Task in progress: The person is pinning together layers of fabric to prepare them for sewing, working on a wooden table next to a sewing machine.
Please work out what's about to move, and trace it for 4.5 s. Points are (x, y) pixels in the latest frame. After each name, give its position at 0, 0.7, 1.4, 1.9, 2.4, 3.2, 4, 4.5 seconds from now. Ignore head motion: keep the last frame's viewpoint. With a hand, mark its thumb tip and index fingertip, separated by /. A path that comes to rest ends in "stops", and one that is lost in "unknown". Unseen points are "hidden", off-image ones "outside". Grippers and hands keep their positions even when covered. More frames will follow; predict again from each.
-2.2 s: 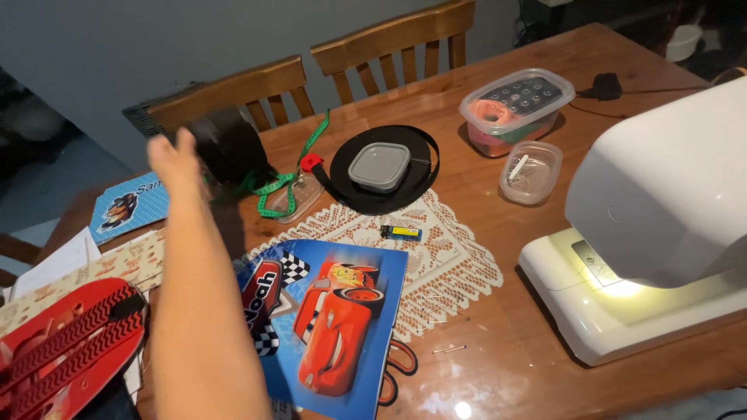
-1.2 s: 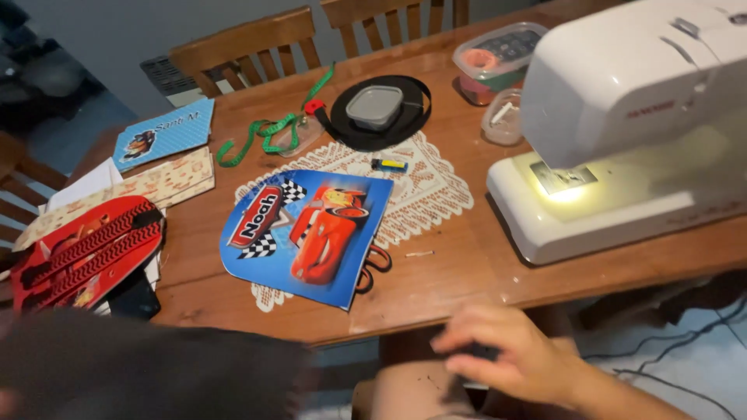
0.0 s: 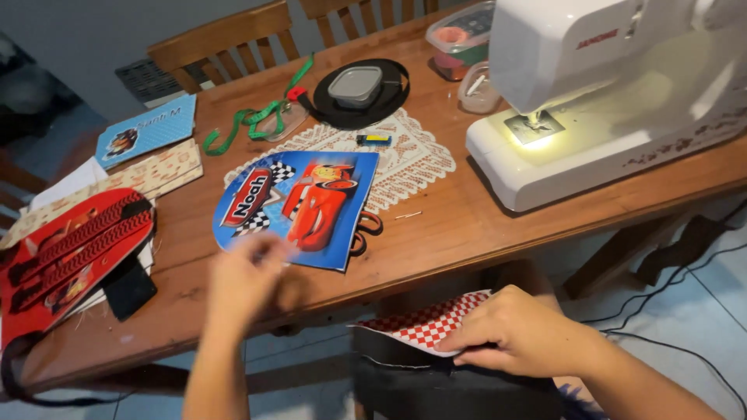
black fabric bag piece with red checkered lining: (444, 371) (434, 350) (436, 372) (442, 403) (479, 395) (464, 367) (440, 359) (443, 355)
blue Cars fabric panel printed 'Noah': (298, 204) (289, 203) (352, 256) (449, 338) (463, 341) (442, 372) (443, 376) (448, 365)
left hand: (294, 258)/(290, 259) (237, 187)/(227, 180) unknown
right hand: (454, 364)/(441, 355) (474, 356)/(456, 359) (498, 392)/(459, 396) outside/(451, 399) (494, 362)/(477, 352) (486, 367)/(493, 355) (458, 375)/(483, 372) (458, 370)/(485, 364)

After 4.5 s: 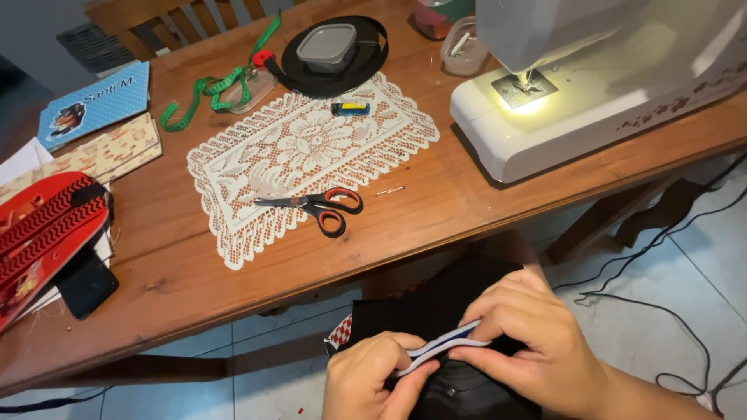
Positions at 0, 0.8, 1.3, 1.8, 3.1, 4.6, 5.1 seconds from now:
black fabric bag piece with red checkered lining: (432, 338) (442, 345) (445, 354) (445, 341) (437, 356) (435, 346) (434, 342)
blue Cars fabric panel printed 'Noah': (438, 343) (440, 342) (439, 329) (432, 319) (439, 306) (432, 324) (441, 323)
sewing pin: (397, 189) (397, 189) (397, 189) (392, 192) (455, 318) (448, 327) hidden
left hand: (435, 359)/(407, 373) (433, 354)/(434, 315) (439, 340)/(440, 338) (431, 333)/(430, 333) (439, 323)/(439, 327) (432, 341)/(429, 344) (441, 346)/(443, 348)
right hand: (448, 354)/(478, 346) (457, 347)/(449, 332) (442, 332)/(442, 315) (398, 197)/(402, 190) (476, 326)/(467, 314) (458, 327)/(468, 329) (460, 354)/(471, 336)

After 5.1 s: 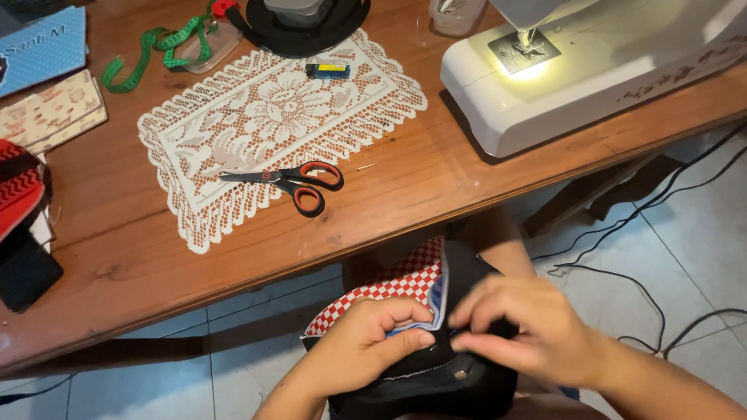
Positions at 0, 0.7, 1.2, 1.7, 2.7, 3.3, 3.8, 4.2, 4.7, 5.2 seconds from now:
blue Cars fabric panel printed 'Noah': (434, 313) (448, 332) (449, 339) (442, 334) (432, 344) (433, 343) (431, 346) (422, 352) stops
left hand: (433, 337)/(435, 337) (447, 361)/(434, 327) (444, 353)/(431, 343) (440, 352)/(430, 332) (441, 374)/(394, 355) (427, 360)/(391, 369) (438, 360)/(403, 366) (419, 374)/(404, 367) (421, 369)/(399, 367) (421, 361)/(423, 357)
right hand: (456, 347)/(467, 327) (462, 347)/(465, 327) (458, 352)/(458, 337) (462, 347)/(461, 330) (447, 358)/(455, 342) (448, 357)/(456, 339) (444, 373)/(443, 338) (442, 363)/(448, 344) (442, 359)/(449, 347) (438, 358)/(448, 348)

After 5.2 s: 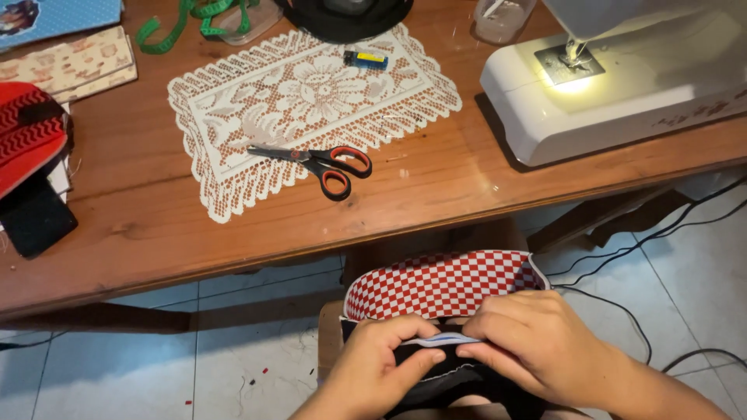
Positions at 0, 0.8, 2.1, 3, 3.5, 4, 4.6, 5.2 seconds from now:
black fabric bag piece with red checkered lining: (444, 327) (451, 317) (434, 316) (437, 313) (435, 312) (435, 314) (439, 317) (445, 323)
blue Cars fabric panel printed 'Noah': (444, 338) (460, 310) (459, 307) (457, 302) (446, 303) (442, 303) (448, 329) (459, 359)
sewing pin: (396, 157) (389, 170) (451, 344) (449, 341) (454, 327) (450, 336) hidden hidden
left hand: (439, 353)/(441, 349) (435, 340)/(428, 343) (441, 335)/(436, 342) (441, 338)/(435, 334) (441, 346)/(436, 331) (436, 355)/(434, 334) (426, 359)/(417, 346) (442, 379)/(439, 377)
right hand: (463, 349)/(472, 342) (390, 169)/(395, 168) (460, 357)/(460, 353) (460, 350)/(457, 340) (460, 333)/(463, 325) (456, 340)/(458, 335) (472, 340)/(476, 324) (484, 369)/(486, 351)

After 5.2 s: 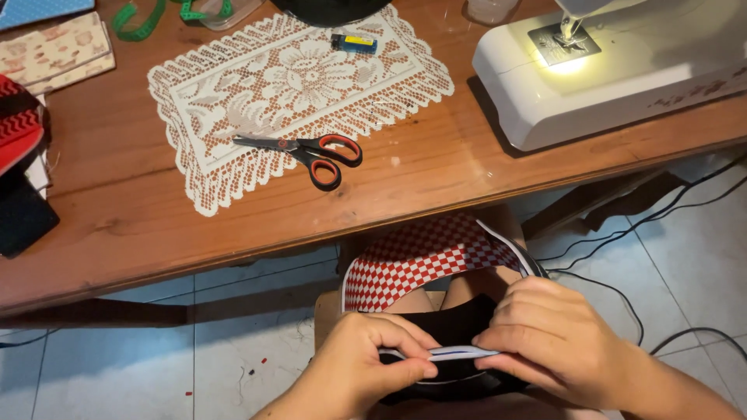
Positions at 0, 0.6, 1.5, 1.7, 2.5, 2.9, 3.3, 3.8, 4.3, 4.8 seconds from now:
black fabric bag piece with red checkered lining: (438, 315) (435, 317) (440, 315) (439, 315) (447, 324) (452, 327) (450, 325) (442, 308) (450, 315) (454, 315)
blue Cars fabric panel printed 'Noah': (453, 351) (458, 346) (452, 337) (453, 333) (452, 330) (461, 341) (462, 334) (475, 331) (450, 337) (448, 331)
left hand: (435, 370)/(433, 369) (437, 354)/(427, 358) (448, 350)/(427, 350) (447, 341)/(424, 346) (437, 348)/(442, 341) (446, 356)/(443, 347) (449, 341)/(433, 328) (462, 332)/(470, 322) (422, 353)/(414, 349) (420, 338)/(407, 335)
right hand: (478, 362)/(479, 343) (466, 361)/(468, 335) (477, 353)/(481, 335) (474, 348)/(482, 335) (491, 350)/(486, 332) (491, 358)/(492, 335) (498, 350)/(500, 331) (473, 345)/(481, 319) (490, 344)/(496, 329) (490, 348)/(494, 329)

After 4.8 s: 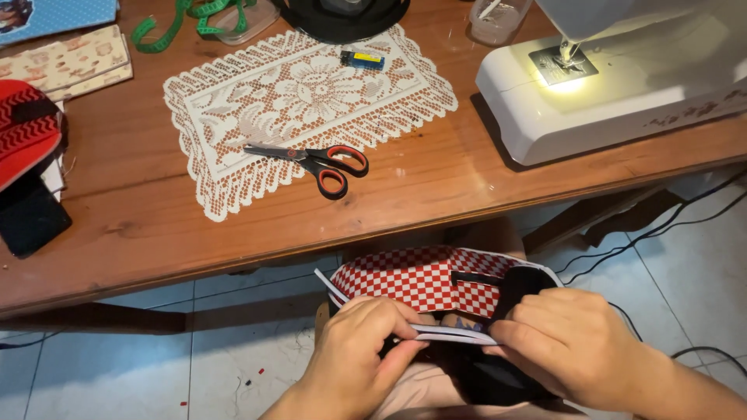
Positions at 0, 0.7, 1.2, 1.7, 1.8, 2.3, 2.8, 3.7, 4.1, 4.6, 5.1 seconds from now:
black fabric bag piece with red checkered lining: (455, 317) (452, 322) (442, 328) (440, 327) (440, 328) (440, 321) (423, 322) (414, 331) stops
blue Cars fabric panel printed 'Noah': (449, 333) (447, 342) (436, 325) (436, 310) (434, 308) (462, 293) (450, 291) (459, 296) (457, 293) (453, 295) (460, 292)
sewing pin: hidden hidden hidden hidden hidden hidden (367, 142) (455, 331) (443, 325) (449, 325) (457, 322)
left hand: (422, 340)/(410, 336) (460, 362)/(460, 325) (442, 340)/(444, 337) (437, 324)/(434, 332) (435, 325)/(427, 333) (432, 323)/(422, 335) (428, 321)/(422, 329) (440, 326)/(418, 344) (438, 328)/(411, 347) (438, 330)/(435, 316) (442, 339)/(436, 335)
right hand: (491, 349)/(494, 331) (493, 352)/(493, 333) (471, 331)/(472, 316) (461, 316)/(462, 306) (478, 297)/(460, 296) (407, 158)/(406, 148) (375, 142)/(380, 140) (465, 335)/(467, 334) (456, 336)/(451, 332) (460, 325)/(459, 320) (465, 319)/(467, 316)

